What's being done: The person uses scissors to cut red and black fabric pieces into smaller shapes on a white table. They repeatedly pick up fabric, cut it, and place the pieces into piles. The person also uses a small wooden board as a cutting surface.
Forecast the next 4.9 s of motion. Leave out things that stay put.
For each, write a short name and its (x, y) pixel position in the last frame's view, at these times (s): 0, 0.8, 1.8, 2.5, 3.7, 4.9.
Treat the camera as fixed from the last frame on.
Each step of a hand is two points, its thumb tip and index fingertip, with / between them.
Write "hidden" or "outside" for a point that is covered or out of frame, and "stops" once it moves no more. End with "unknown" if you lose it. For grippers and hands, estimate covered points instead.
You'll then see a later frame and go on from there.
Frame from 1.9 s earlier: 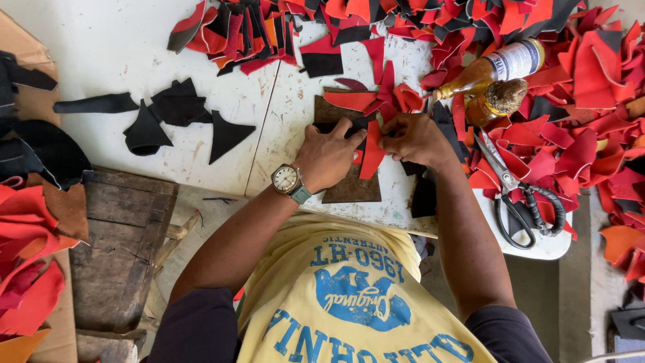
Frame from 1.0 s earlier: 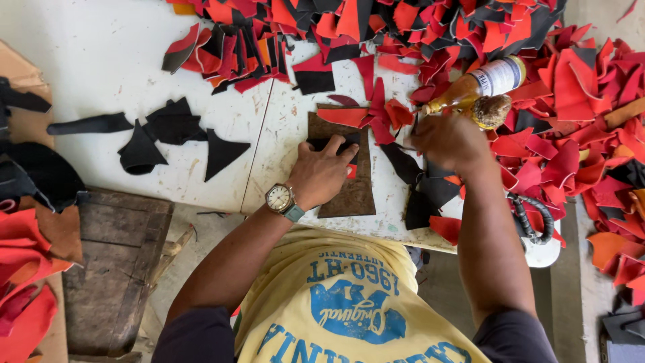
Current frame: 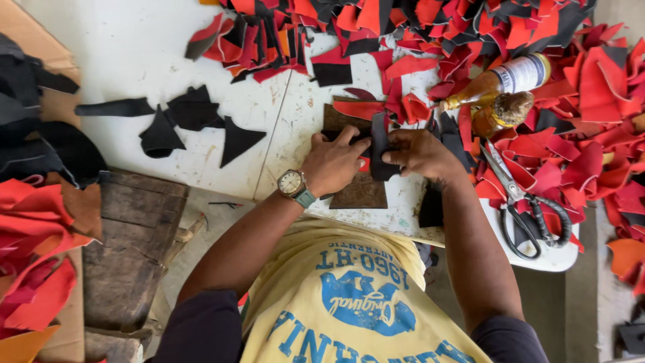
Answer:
black fabric patch with red end: (353, 140) (353, 140) (353, 140) (353, 140) (353, 140) (379, 159)
black fabric strip: (380, 147) (416, 137) (383, 142) (384, 143) (384, 147) (387, 130)
left hand: (359, 164)/(367, 141) (361, 164)/(368, 139) (374, 169)/(379, 140) (373, 169)/(377, 144) (358, 162)/(378, 146) (372, 141)/(363, 134)
right hand: (386, 158)/(387, 147) (415, 136)/(413, 128) (383, 138)/(396, 125) (386, 138)/(392, 112) (399, 146)/(397, 115) (421, 144)/(403, 125)

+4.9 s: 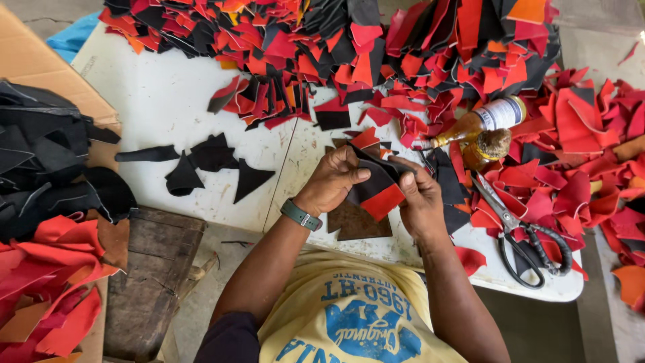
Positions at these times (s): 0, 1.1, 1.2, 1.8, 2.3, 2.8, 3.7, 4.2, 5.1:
black fabric patch with red end: (375, 192) (181, 111) (175, 101) (225, 99) (217, 100) stops
black fabric strip: (381, 165) (191, 86) (188, 78) (237, 82) (232, 86) stops
left hand: (367, 176)/(359, 169) (196, 101)/(195, 89) (191, 92)/(186, 80) (236, 88)/(213, 46) (214, 61)/(187, 30) (205, 146)/(197, 135) (345, 94)/(341, 83) (374, 28)/(362, 14) (343, 178)/(345, 158)
right hand: (409, 176)/(394, 161) (358, 193)/(359, 172) (369, 195)/(371, 177) (375, 203)/(376, 193) (378, 204)/(379, 194) (375, 218)/(377, 204) (382, 219)/(381, 204) (386, 220)/(385, 205) (524, 260)/(544, 244)

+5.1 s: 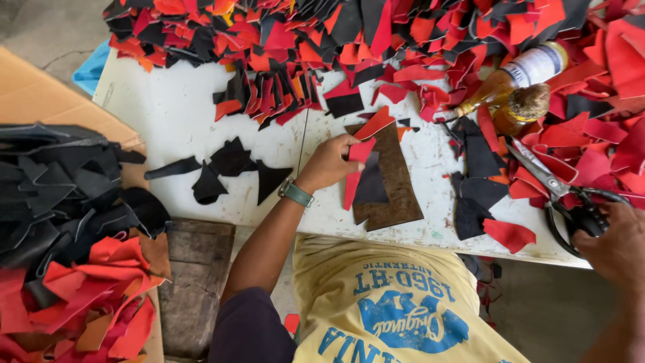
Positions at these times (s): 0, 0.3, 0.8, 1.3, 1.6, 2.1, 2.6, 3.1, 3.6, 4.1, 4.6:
large black-handled scissors: (559, 190) (586, 196) outside (501, 158) (498, 180) (497, 183) (500, 188) (501, 187) (552, 191) (595, 185) (589, 180)
red and black fabric patch: (365, 176) (360, 159) (386, 163) (414, 186) (430, 145) (452, 147) (460, 154) (461, 152) (412, 168) (365, 170) (362, 162)
left hand: (362, 165)/(361, 144) (363, 138)/(363, 132) (392, 150)/(389, 147) (425, 170)/(422, 162) (434, 129)/(429, 120) (474, 115)/(465, 114) (485, 126)/(476, 123) (487, 123)/(478, 122) (424, 153)/(422, 148) (374, 165)/(377, 153) (387, 183)/(396, 175)
right hand: (578, 228)/(602, 208) (590, 230)/(621, 221) (583, 236)/(585, 232) (446, 188)/(457, 174) (472, 217)/(475, 210) (469, 218)/(475, 208) (468, 210)/(475, 215) (468, 207)/(475, 219) (530, 209)/(536, 211) (582, 232)/(603, 226) (594, 220)/(633, 208)

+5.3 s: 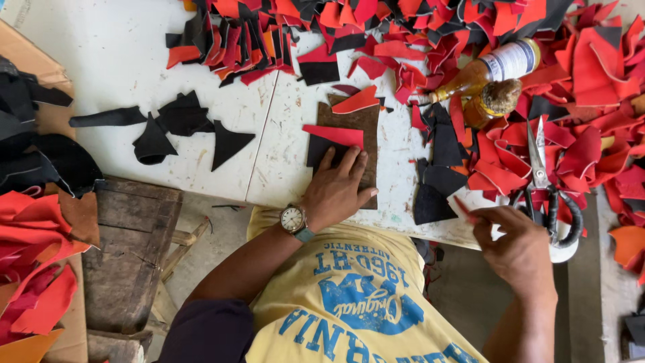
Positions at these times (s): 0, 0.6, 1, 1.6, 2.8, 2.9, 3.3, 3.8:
red and black fabric patch: (335, 143) (332, 142) (334, 141) (337, 139) (354, 142) (356, 141) (362, 138) (343, 134)
small red fabric piece: (467, 212) (369, 148) (370, 143) (370, 148) (370, 143) (370, 139) (374, 115) (341, 113)
left hand: (376, 192)/(364, 153) (359, 179)/(356, 161) (356, 177)/(360, 155) (344, 165)/(359, 158) (350, 152)/(349, 131) (350, 148)/(347, 131) (364, 127)/(353, 122) (339, 121)/(343, 103)
right hand: (477, 222)/(476, 211) (379, 149)/(385, 142) (370, 156)/(376, 142) (363, 177)/(375, 143) (363, 171)/(371, 151) (375, 156)/(372, 143) (397, 136)/(389, 120) (359, 127)/(353, 104)

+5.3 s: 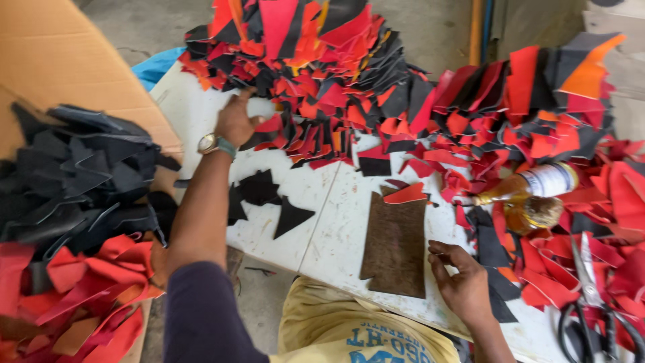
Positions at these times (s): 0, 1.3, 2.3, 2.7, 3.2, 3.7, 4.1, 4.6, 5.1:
large black-handled scissors: (591, 295) (597, 311) (562, 256) (490, 262) (489, 259) (486, 258) (485, 257) (590, 310) (587, 309)
red and black fabric patch: hidden (423, 185) (477, 226) (480, 206) (481, 213) (481, 213) (473, 223) (396, 239) (395, 240)
left hand: (267, 114)/(259, 80) (430, 163)/(433, 157) (465, 226)/(470, 210) (469, 205)/(474, 183) (472, 211)/(474, 186) (476, 213)/(481, 188) (466, 222)/(468, 194) (388, 232)/(387, 218) (378, 231)/(376, 219)
right hand: (432, 258)/(433, 245) (592, 353)/(619, 347) (503, 272)/(505, 267) (468, 292)/(468, 281) (466, 282)/(467, 283) (460, 275)/(462, 283) (466, 276)/(462, 282) (582, 349)/(615, 335) (460, 223)/(471, 217)

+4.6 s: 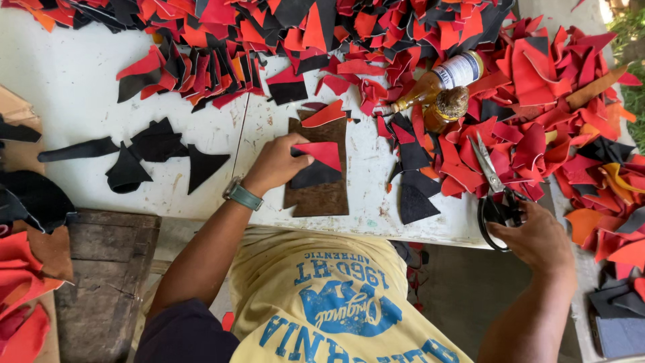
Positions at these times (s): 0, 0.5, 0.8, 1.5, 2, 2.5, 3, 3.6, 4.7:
orange-red triangular fabric piece: (324, 115) (324, 115) (324, 115) (324, 115) (324, 115) (324, 115) (324, 115) (311, 124) (344, 161)
tiny red fabric offcut: (383, 126) (381, 123) (414, 113) hidden hidden hidden hidden hidden hidden
left hand: (310, 159)/(306, 144) (300, 160)/(297, 148) (299, 160)/(296, 147) (295, 154)/(298, 146) (293, 148)/(290, 137) (295, 153)/(290, 143) (273, 151)/(270, 144) (343, 209)/(335, 177) (330, 189)/(331, 174)
right hand: (490, 222)/(516, 203) (379, 133)/(390, 125) (412, 112)/(410, 117) (441, 281)/(432, 246) (350, 221)/(339, 206) (351, 223)/(340, 207) (357, 226)/(353, 215) (319, 124)/(301, 111) (358, 155)/(363, 155)

